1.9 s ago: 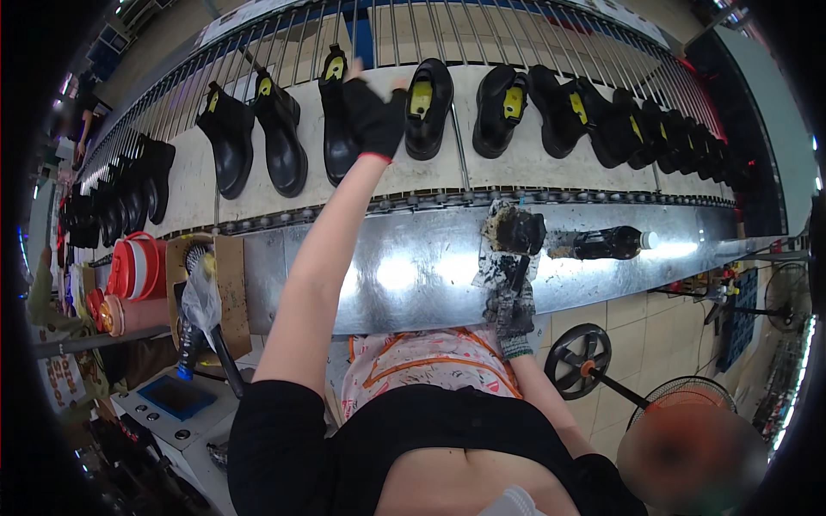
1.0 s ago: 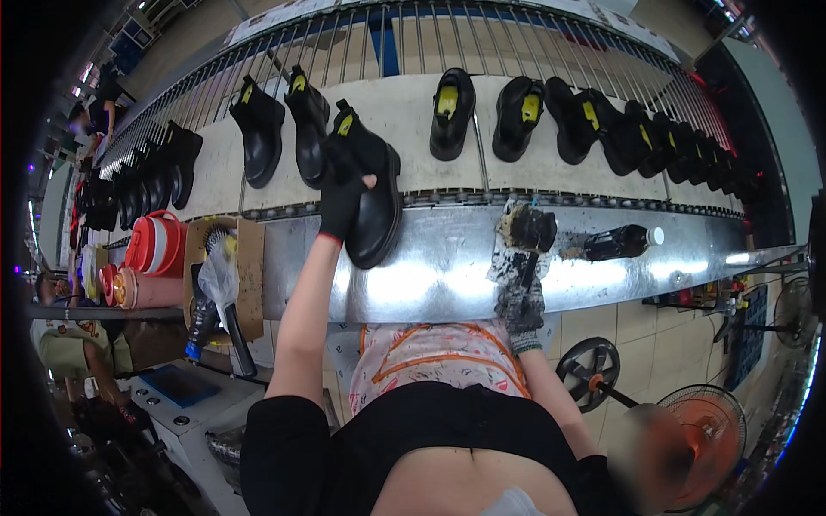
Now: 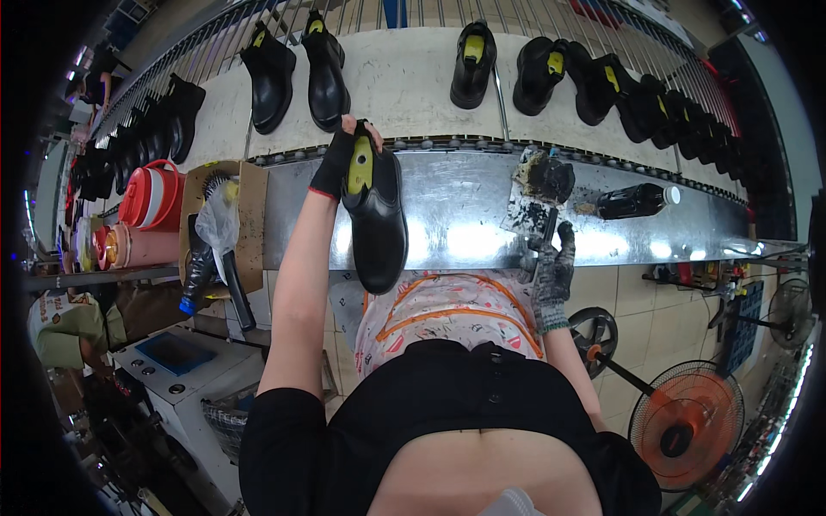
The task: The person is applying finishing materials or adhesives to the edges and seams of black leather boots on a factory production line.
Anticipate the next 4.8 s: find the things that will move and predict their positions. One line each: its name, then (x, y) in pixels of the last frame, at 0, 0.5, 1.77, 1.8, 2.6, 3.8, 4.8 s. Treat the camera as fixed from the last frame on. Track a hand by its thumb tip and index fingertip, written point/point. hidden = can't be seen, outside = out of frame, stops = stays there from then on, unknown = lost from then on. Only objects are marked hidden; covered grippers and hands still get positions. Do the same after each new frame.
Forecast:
black leather ankle boot: (374, 213) (404, 194) (394, 187) (391, 186) (351, 170) (371, 167) (405, 206)
black and clear applicator pen: (546, 237) (551, 217) (495, 196) (489, 195) (451, 213) (478, 230) (486, 216)
left hand: (344, 114)/(379, 145) (276, 204)/(376, 197) (273, 181)/(363, 184) (269, 175)/(356, 178) (238, 143)/(298, 137) (301, 122)/(308, 120) (388, 230)/(342, 216)
right hand: (549, 240)/(561, 222) (554, 241)/(558, 216) (526, 220)/(496, 195) (519, 223)/(489, 195) (472, 201)/(448, 207) (521, 206)/(479, 212) (530, 200)/(486, 203)

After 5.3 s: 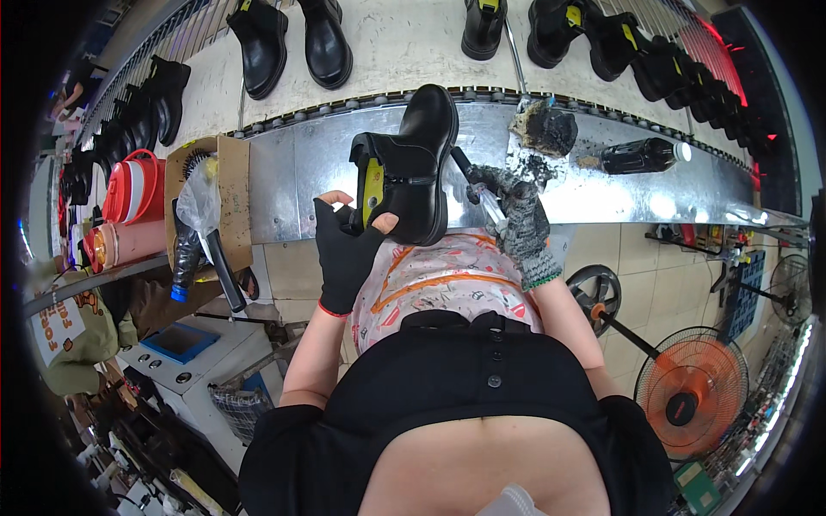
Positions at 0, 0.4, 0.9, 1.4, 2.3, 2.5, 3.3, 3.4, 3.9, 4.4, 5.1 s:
black leather ankle boot: (408, 172) (407, 173) (411, 172) (417, 167) (402, 145) (405, 52) (433, 15) stops
black leather ankle boot: (327, 40) (327, 40) (327, 40) (327, 40) (327, 40) (327, 40) (330, 14) (333, 11) (308, 40) (351, 144) (349, 149)
black and clear applicator pen: (478, 184) (472, 204) (496, 215) (517, 243) (544, 200) (552, 181) (544, 195) (546, 195) (547, 186) (545, 183) (560, 181)
left hand: (392, 215)/(352, 201) (386, 231)/(357, 208) (396, 245)/(386, 215) (408, 221)/(400, 203) (376, 177)/(379, 156) (393, 67)/(385, 59) (362, 55)/(318, 40) (362, 57)/(317, 40) (337, 81)/(307, 68) (372, 193)/(346, 164) (293, 70)/(336, 126)
right hand: (484, 189)/(474, 176) (488, 204)/(470, 188) (549, 178)/(498, 196) (533, 269)/(520, 239) (532, 203)/(534, 191) (531, 186)/(537, 179) (530, 197)/(533, 186) (529, 197)/(535, 184) (535, 192)/(534, 183) (533, 193)/(538, 179) (553, 192)/(558, 183)

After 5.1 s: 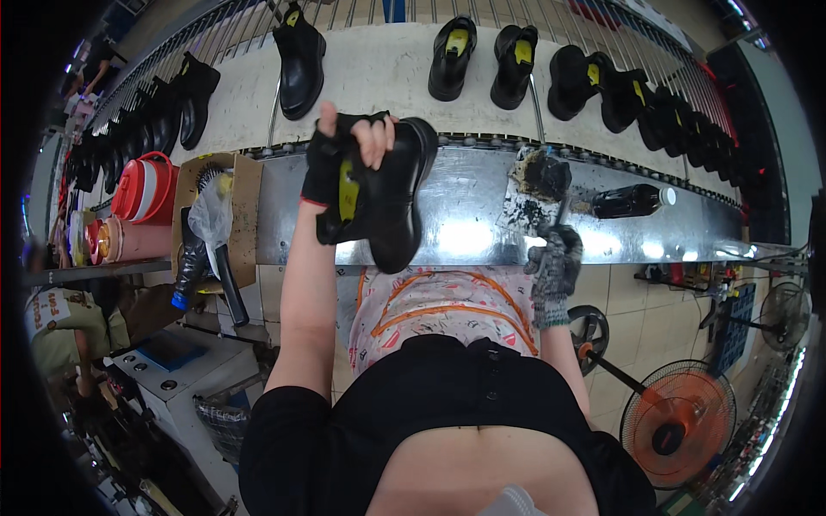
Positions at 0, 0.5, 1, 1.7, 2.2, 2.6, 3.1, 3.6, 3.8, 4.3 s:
black leather ankle boot: (385, 193) (415, 178) (418, 179) (378, 174) (362, 169) (356, 169) (357, 167) (380, 165) (383, 167) (390, 196)
black and clear applicator pen: (556, 226) (519, 209) (508, 208) (468, 197) (447, 219) (449, 226) (467, 241) (481, 232) (490, 230) (492, 222)
left hand: (324, 105)/(358, 164) (349, 118)/(384, 193) (351, 123)/(389, 192) (306, 107)/(351, 165) (281, 110)/(320, 153) (270, 113)/(307, 148) (266, 113)/(306, 130) (313, 103)/(327, 105) (323, 110)/(317, 109) (346, 191)/(302, 180)
right hand: (549, 236)/(554, 228) (529, 249)/(521, 205) (524, 247)/(503, 210) (504, 240)/(468, 199) (458, 249)/(445, 217) (466, 242)/(447, 220) (483, 249)/(466, 233) (542, 212)/(485, 215) (545, 212)/(492, 216) (543, 207)/(493, 211)

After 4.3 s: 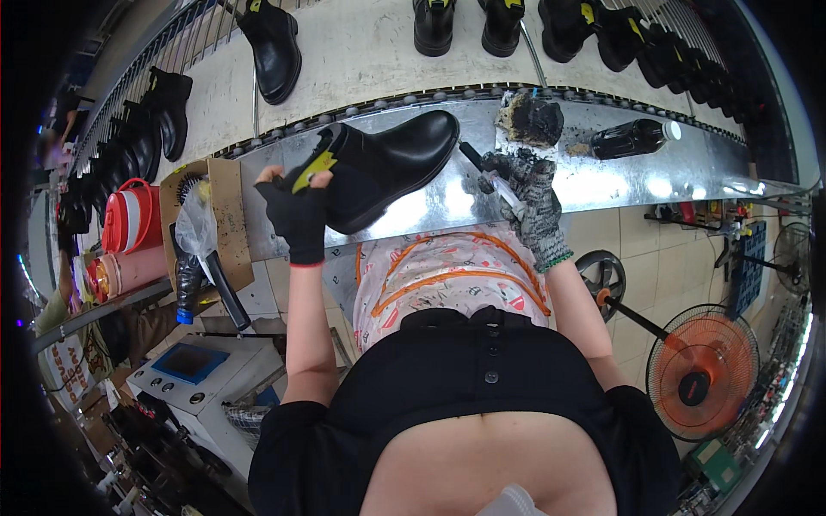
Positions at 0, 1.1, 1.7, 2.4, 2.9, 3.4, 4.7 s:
black leather ankle boot: (374, 165) (414, 182) (421, 168) (383, 85) (384, 23) (395, 24) (395, 24)
black and clear applicator pen: (492, 177) (499, 216) (531, 243) (528, 192) (545, 175) (539, 187) (542, 169)
left hand: (326, 169)/(278, 167) (405, 230)/(400, 197) (403, 199)/(414, 185) (354, 98)/(369, 94) (390, 14)/(355, 5) (459, 69)/(430, 44) (451, 171)/(448, 175)
right hand: (546, 155)/(491, 164) (525, 207)/(499, 202) (545, 262)/(532, 242) (515, 205)/(526, 186) (531, 185)/(528, 183) (521, 196)/(522, 192) (525, 179)/(529, 174)

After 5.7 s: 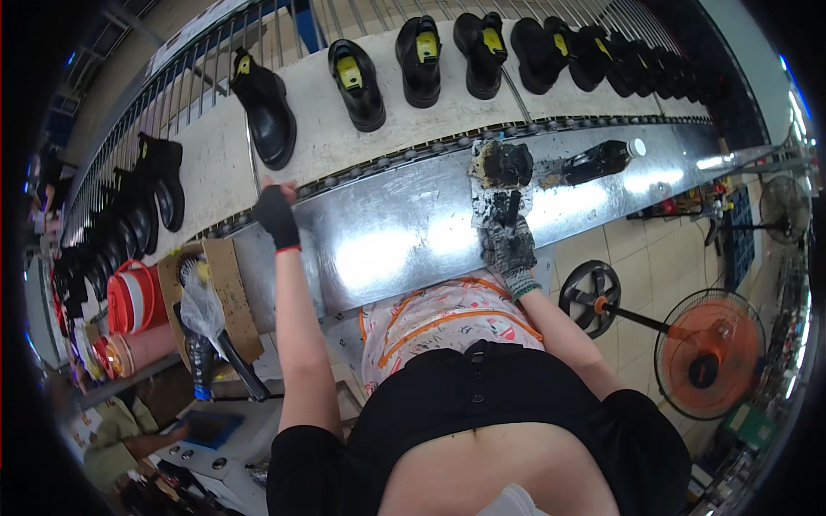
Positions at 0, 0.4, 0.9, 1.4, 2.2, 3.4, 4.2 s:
black leather ankle boot: (265, 110) (273, 105) (275, 121) (337, 200) (366, 239) (379, 300) (354, 279)
black and clear applicator pen: (511, 213) (512, 221) (504, 221) (504, 209) (516, 218) (499, 242) (471, 230)
left hand: (273, 176)/(288, 183) (267, 101)/(242, 117) (277, 110)/(248, 122) (333, 202)/(313, 185) (324, 126)/(365, 158) (303, 283)/(374, 270) (264, 240)/(343, 245)
right hand: (491, 225)/(493, 223) (491, 227)/(494, 229) (489, 229)/(490, 221) (487, 221)/(494, 213) (515, 224)/(516, 202) (536, 273)/(492, 250) (508, 251)/(473, 228)

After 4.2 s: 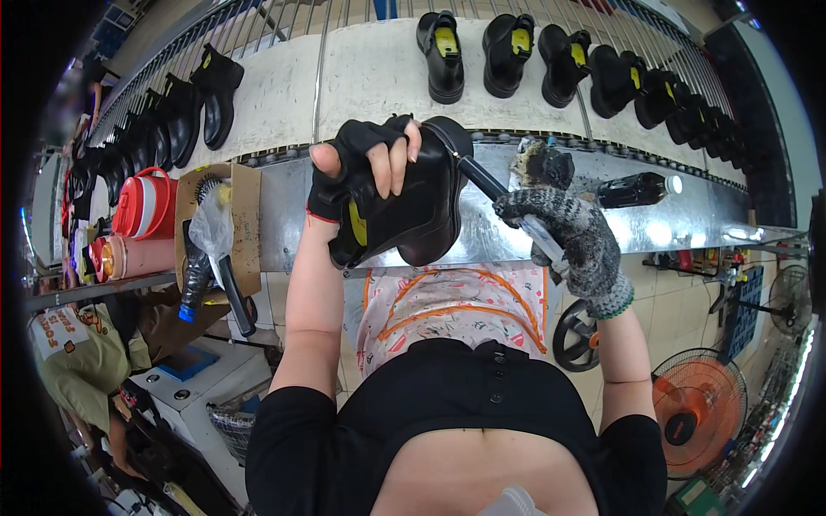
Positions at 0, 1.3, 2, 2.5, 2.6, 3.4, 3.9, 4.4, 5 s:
black leather ankle boot: (403, 200) (354, 175) (363, 170) (378, 167) (380, 168) (404, 201) (417, 209) stops
black and clear applicator pen: (508, 208) (465, 223) (479, 233) (491, 229) (496, 224) (501, 211) (493, 218) (476, 238) (494, 255)
left hand: (304, 160)/(378, 194) (251, 126)/(298, 138) (250, 120)/(296, 128) (295, 114)/(306, 114) (303, 114)/(306, 116) (382, 214)/(328, 200) (399, 243)/(359, 223) (390, 256)/(358, 224) (401, 270)/(389, 235)
right hand: (542, 235)/(510, 209) (477, 233)/(462, 213) (519, 207)/(474, 218) (549, 203)/(491, 214) (558, 202)/(499, 211) (550, 195)/(502, 197) (530, 209)/(491, 209) (486, 249)/(474, 229) (557, 230)/(494, 237)

